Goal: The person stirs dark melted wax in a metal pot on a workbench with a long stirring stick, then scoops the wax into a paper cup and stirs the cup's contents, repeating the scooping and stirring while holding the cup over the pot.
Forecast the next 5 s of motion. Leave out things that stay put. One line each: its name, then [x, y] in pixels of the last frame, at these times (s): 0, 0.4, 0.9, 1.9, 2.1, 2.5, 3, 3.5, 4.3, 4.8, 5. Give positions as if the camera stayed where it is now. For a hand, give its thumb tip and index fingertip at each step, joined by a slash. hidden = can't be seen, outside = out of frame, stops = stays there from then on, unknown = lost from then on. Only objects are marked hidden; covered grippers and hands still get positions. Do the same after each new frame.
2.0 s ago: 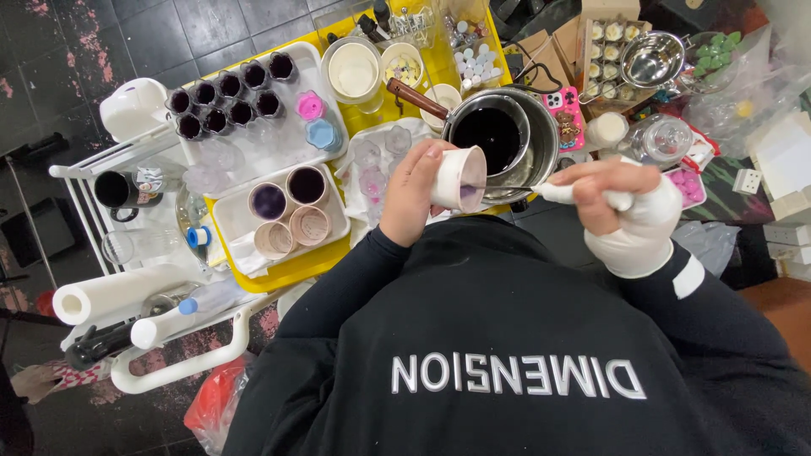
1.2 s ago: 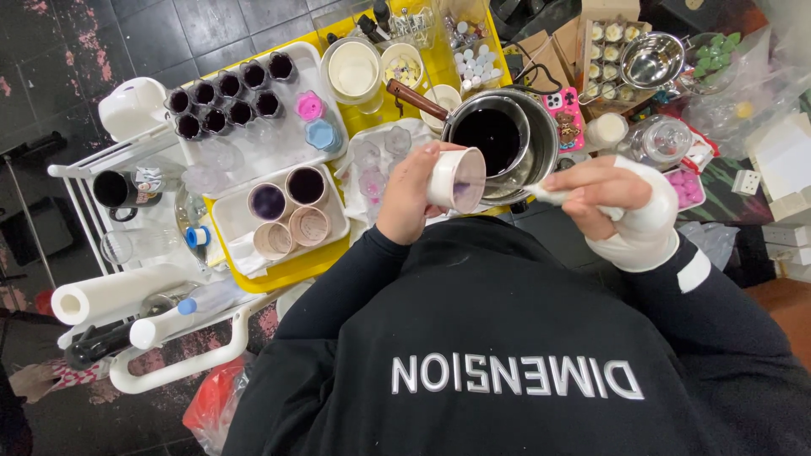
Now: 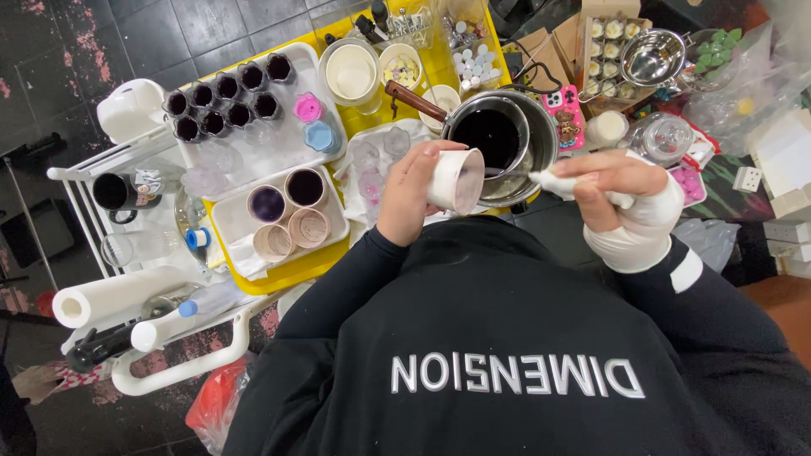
white paper cup with purple wax residue: [456, 180] [455, 178] [452, 176] [403, 163] [402, 164] [422, 181] [417, 175] [421, 156] [433, 170] stops
metal stirring stick with white handle: [542, 179] [533, 190] [534, 182] [534, 141] [535, 148] [533, 154] [541, 144] [561, 130] [501, 195] [509, 187] [507, 201]
left hand: [429, 148]/[459, 150] [427, 149]/[458, 148] [424, 154]/[446, 143] [360, 154]/[382, 128] [361, 155]/[384, 130] [381, 163]/[407, 136] [380, 169]/[400, 142] [395, 151]/[406, 128] [394, 149]/[429, 127] [386, 152]/[422, 137] [385, 150]/[421, 137]
right hand: [578, 183]/[600, 179] [550, 201]/[569, 195] [573, 152]/[579, 157] [546, 139]/[552, 136] [548, 147]/[555, 142] [534, 160]/[540, 150] [560, 151]/[570, 134] [604, 110]/[605, 103] [512, 224]/[525, 207] [520, 212]/[533, 205] [520, 232]/[531, 226]

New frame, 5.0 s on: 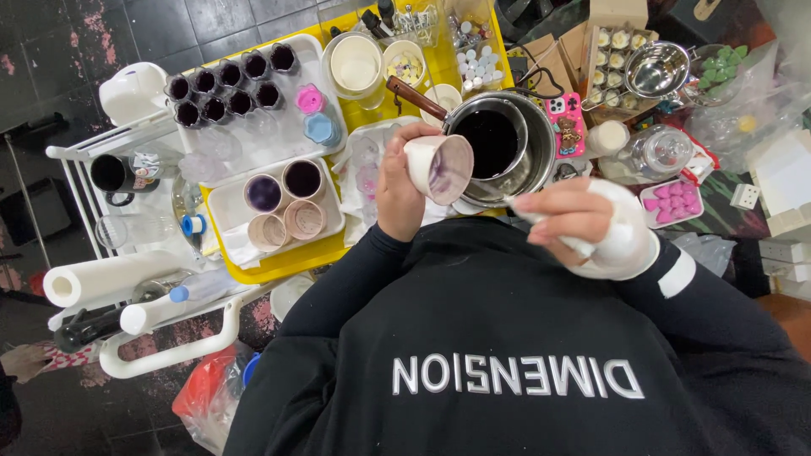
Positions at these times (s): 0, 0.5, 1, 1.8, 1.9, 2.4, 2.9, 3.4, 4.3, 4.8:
metal stirring stick with white handle: [517, 203] [532, 188] [522, 213] [542, 184] [541, 185] [530, 205] [527, 176] [508, 203] [534, 168] [527, 203]
left hand: [394, 146]/[431, 135] [400, 148]/[436, 138] [396, 150]/[428, 137] [392, 152]/[424, 141] [391, 151]/[423, 140] [391, 156]/[422, 138] [386, 170]/[413, 143] [388, 172]/[415, 145] [384, 183]/[411, 149] [405, 181]/[418, 154]
right hand: [528, 234]/[541, 228] [550, 201]/[569, 196] [539, 235]/[558, 228] [564, 210]/[588, 199] [562, 202]/[586, 193] [551, 219]/[569, 211] [550, 193]/[570, 185] [525, 218]/[549, 209] [584, 157]/[591, 156] [557, 205]/[575, 195]

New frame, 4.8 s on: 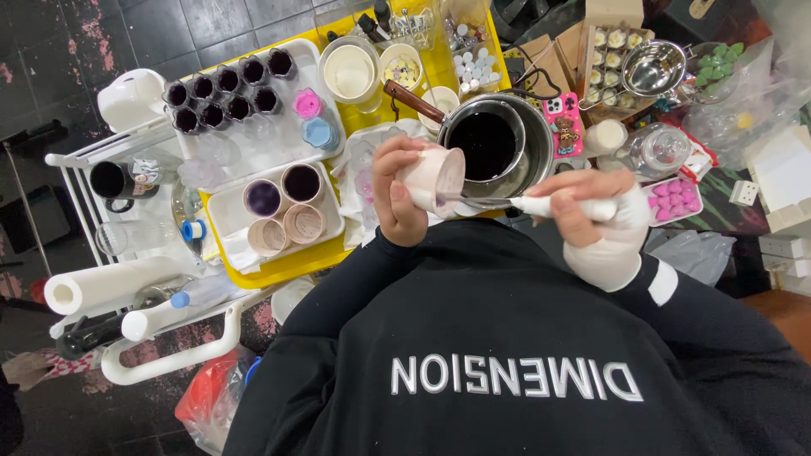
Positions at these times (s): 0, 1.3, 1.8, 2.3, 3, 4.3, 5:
white paper cup with purple wax residue: [432, 179] [426, 174] [433, 168] [436, 171] [437, 174] [410, 149] [411, 147]
metal stirring stick with white handle: [523, 203] [519, 207] [519, 182] [515, 185] [531, 176] [570, 140] [593, 134]
left hand: [401, 182]/[414, 155] [376, 183]/[406, 147] [396, 152]/[428, 137] [401, 152]/[432, 139] [401, 157]/[431, 142] [372, 137]/[396, 108] [372, 132]/[394, 99]
right hand: [553, 204]/[571, 194] [540, 222]/[564, 215] [536, 205]/[545, 206] [529, 212]/[542, 211] [547, 204]/[568, 200] [593, 125]/[615, 118] [624, 121]/[642, 118]

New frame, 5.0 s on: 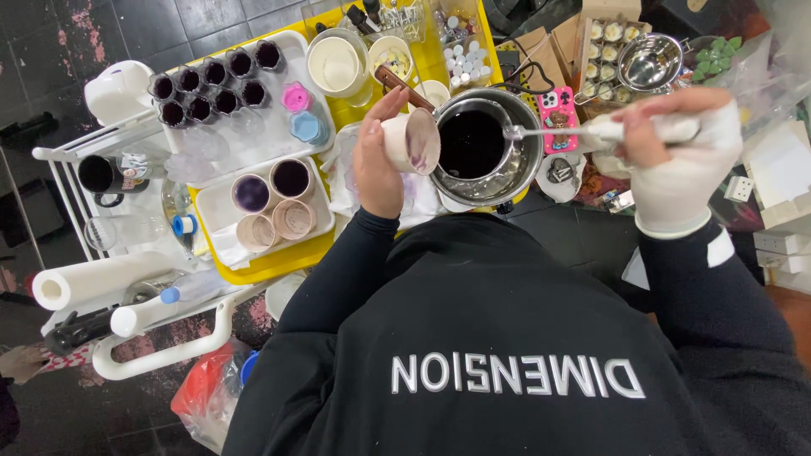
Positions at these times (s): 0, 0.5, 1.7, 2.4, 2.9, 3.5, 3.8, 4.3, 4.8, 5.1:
white paper cup with purple wax residue: [412, 142] [432, 155] [433, 162] [442, 157] [453, 148] [466, 153] [466, 149] [464, 150] [464, 157] [452, 156]
metal stirring stick with white handle: [597, 129] [513, 175] [530, 160] [524, 155] [525, 188] [543, 161] [533, 191] [541, 192] [545, 193] [538, 194]
left hand: [372, 126]/[395, 92] [391, 129]/[430, 114] [389, 144]/[422, 125] [399, 141]/[429, 121] [413, 125]/[446, 112] [436, 118]/[472, 123] [434, 112]/[470, 119] [434, 109]/[467, 119] [433, 125]/[463, 122] [418, 132]/[448, 118]
right hand: [628, 116]/[647, 113] [537, 187]/[551, 185] [549, 173]/[577, 167] [549, 175]/[558, 180] [539, 207]/[544, 206] [556, 198]/[566, 198] [556, 214]/[558, 214] [553, 213]/[569, 215] [549, 214]/[573, 213] [560, 210]/[579, 205]

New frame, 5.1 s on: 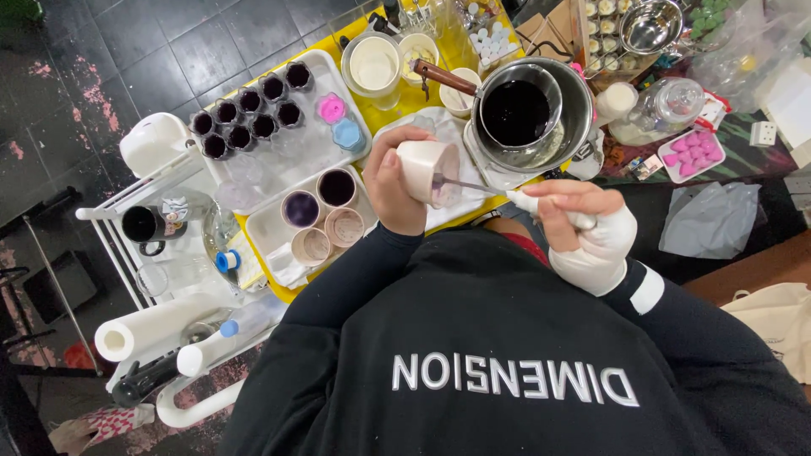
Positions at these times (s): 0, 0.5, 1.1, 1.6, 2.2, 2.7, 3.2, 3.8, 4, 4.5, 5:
white paper cup with purple wax residue: [428, 172] [430, 174] [414, 158] [417, 173] [424, 183] [424, 179] [440, 128] [440, 153] [439, 165] [416, 178] [413, 190]
metal stirring stick with white handle: [517, 198] [519, 179] [601, 113] [562, 125] [580, 124] [600, 122] [603, 100] [491, 184] [484, 179] [458, 217] [459, 226]
left hand: [390, 156]/[418, 136] [386, 175]/[415, 142] [378, 145]/[399, 127] [382, 154]/[411, 135] [389, 168]/[418, 144] [386, 162]/[414, 142] [396, 109]/[422, 97] [405, 122]/[440, 118] [405, 128]/[442, 132] [393, 134]/[430, 146] [392, 142]/[429, 161]
right hand: [542, 210]/[559, 203] [550, 158]/[558, 156] [644, 107]/[656, 113] [569, 127]/[580, 122] [593, 138]/[605, 136] [627, 120]/[637, 119] [667, 95]/[664, 95] [517, 234]/[528, 206] [505, 230]/[514, 210] [496, 262]/[487, 240] [501, 276]/[492, 251]

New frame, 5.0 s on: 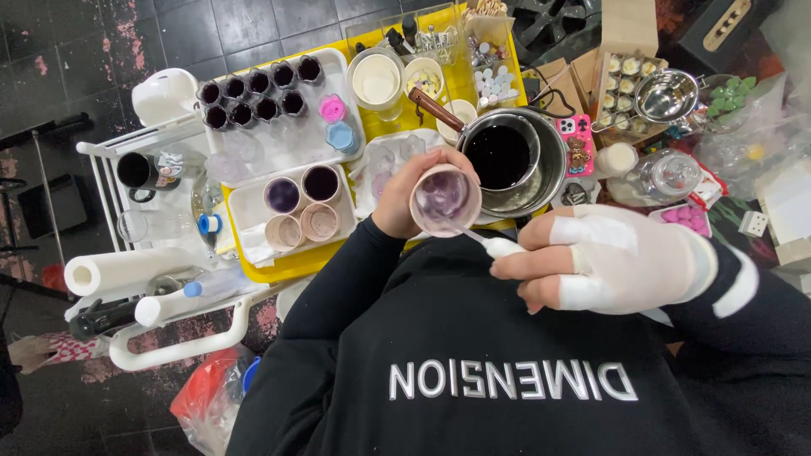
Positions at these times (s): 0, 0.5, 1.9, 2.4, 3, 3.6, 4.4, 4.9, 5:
white paper cup with purple wax residue: [445, 200] [452, 197] [453, 171] [459, 175] [444, 185] [439, 191] [447, 186] [457, 195] [458, 194]
metal stirring stick with white handle: [494, 246] [501, 237] [519, 206] [504, 221] [501, 221] [514, 199] [511, 220] [526, 208] [524, 216]
left hand: [435, 150]/[468, 176] [440, 148]/[470, 168] [417, 144]/[450, 140] [418, 151]/[451, 140] [414, 149]/[453, 153] [412, 153]/[454, 159] [422, 146]/[469, 149] [434, 154]/[479, 157] [434, 153]/[481, 157]
right hand: [524, 303]/[524, 278] [537, 303]/[538, 293] [522, 246]/[534, 236] [505, 266]/[524, 265] [512, 268]/[529, 258] [524, 244]/[547, 238] [524, 257]/[540, 254] [540, 258]/[558, 253] [542, 252]/[554, 250]

